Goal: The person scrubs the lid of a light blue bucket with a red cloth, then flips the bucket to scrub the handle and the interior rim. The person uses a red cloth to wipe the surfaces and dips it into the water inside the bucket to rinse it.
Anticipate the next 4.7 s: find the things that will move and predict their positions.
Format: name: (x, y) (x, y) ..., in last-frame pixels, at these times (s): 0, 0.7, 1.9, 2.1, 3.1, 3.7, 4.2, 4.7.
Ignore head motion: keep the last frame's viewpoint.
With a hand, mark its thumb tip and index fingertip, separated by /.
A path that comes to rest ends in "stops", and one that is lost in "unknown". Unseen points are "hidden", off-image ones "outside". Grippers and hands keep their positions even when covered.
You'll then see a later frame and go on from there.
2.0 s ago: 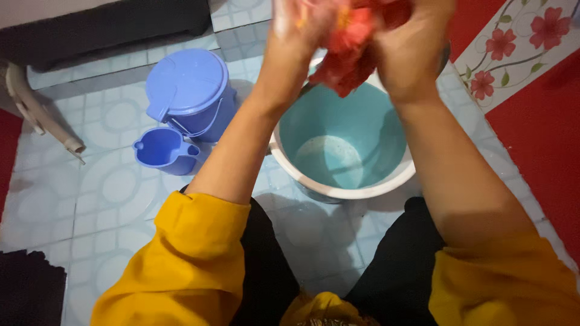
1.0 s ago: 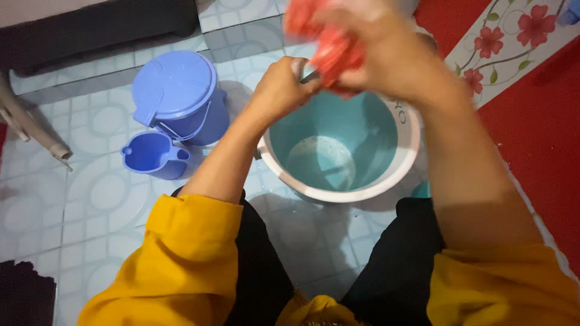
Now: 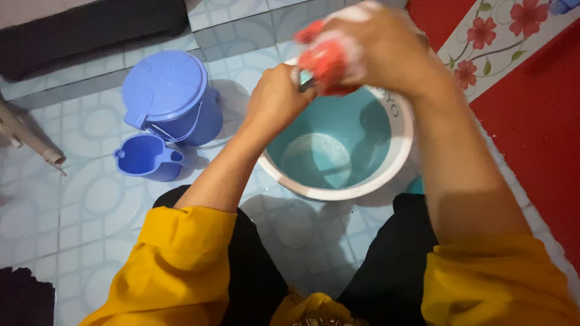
red cloth: (326, 58) (338, 47) (336, 42) (345, 42) (430, 44) (383, 100) (372, 122) hidden
light blue bucket with white rim: (333, 130) (335, 129) (336, 129) (336, 129) (341, 128) (337, 126) (335, 124) (332, 158)
left hand: (315, 88)/(301, 80) (321, 86)/(307, 85) (322, 88)/(315, 77) (323, 90)/(312, 86) (329, 92)/(308, 97) (285, 59)/(270, 58) (269, 108)/(261, 99) (303, 117)/(309, 101)
right hand: (330, 81)/(321, 33) (337, 77)/(336, 28) (337, 82)/(342, 15) (347, 79)/(359, 13) (415, 67)/(423, 39) (391, 118)/(376, 87) (388, 131)/(357, 110) (298, 128)/(298, 114)

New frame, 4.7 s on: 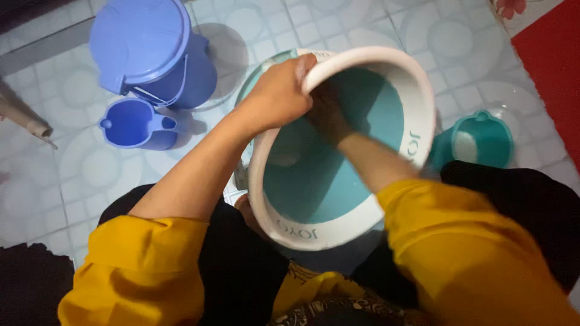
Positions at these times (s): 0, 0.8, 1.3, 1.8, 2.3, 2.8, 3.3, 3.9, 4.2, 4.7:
red cloth: hidden hidden hidden (274, 153) (290, 139) (306, 125) (336, 61) (284, 84) (359, 15) (302, 53)
light blue bucket with white rim: (339, 149) (358, 140) (354, 134) (353, 136) (358, 129) (355, 126) (356, 125) (344, 100) (353, 129) (351, 130)
left hand: (302, 97)/(310, 75) (304, 86)/(316, 66) (298, 80)/(307, 63) (294, 80)/(303, 63) (303, 76)/(310, 59) (296, 73)/(305, 56) (306, 38)/(295, 59) (246, 18)/(291, 35) (304, 44)/(309, 74) (307, 84)/(301, 72)
right hand: (300, 103)/(298, 85) (263, 127)/(262, 121) (255, 134)/(255, 126) (258, 140)/(258, 133) (263, 127)/(263, 123) (303, 138)/(308, 136) (325, 57)/(308, 50) (286, 83)/(286, 70) (350, 3)/outside (323, 70)/(303, 31)

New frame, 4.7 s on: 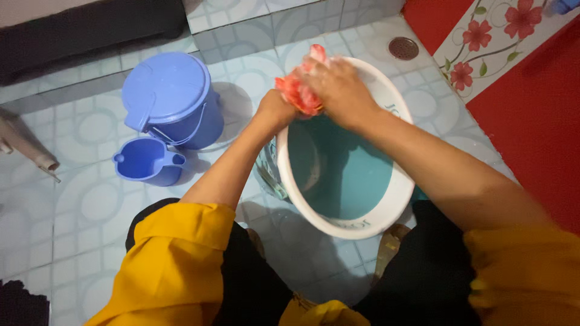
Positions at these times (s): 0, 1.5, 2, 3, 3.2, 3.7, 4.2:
red cloth: (301, 87) (331, 97) (343, 95) (357, 91) (382, 115) (305, 97) (338, 90)
light blue bucket with white rim: (341, 152) (328, 175) (325, 170) (335, 153) (332, 150) (335, 158) (332, 158)
left hand: (303, 113)/(299, 103) (299, 109)/(297, 98) (287, 108)/(286, 98) (283, 111)/(279, 101) (274, 112)/(266, 101) (285, 116)/(276, 103) (282, 112)/(274, 99)
right hand: (317, 101)/(303, 69) (335, 107)/(336, 81) (338, 103)/(344, 80) (357, 93)/(374, 74) (377, 108)/(389, 99) (315, 88)/(315, 64) (347, 99)/(351, 78)

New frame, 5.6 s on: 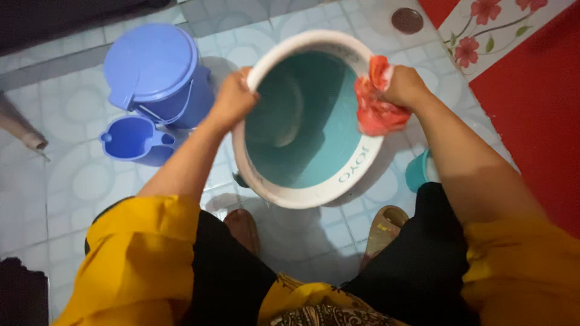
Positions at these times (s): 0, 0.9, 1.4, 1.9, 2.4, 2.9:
red cloth: (377, 101) (319, 125) (305, 125) (382, 103) (390, 101) (296, 102)
light blue bucket with white rim: (308, 120) (319, 130) (339, 118) (328, 130) (331, 132) (320, 141)
left hand: (255, 93)/(257, 74) (295, 96)/(285, 78) (305, 97)/(300, 89) (292, 166)/(292, 154) (293, 200)/(292, 184) (294, 106)/(299, 112)
right hand: (373, 99)/(384, 85) (329, 101)/(332, 71) (310, 112)/(317, 85) (336, 80)/(337, 65) (361, 79)/(361, 64) (299, 102)/(297, 75)

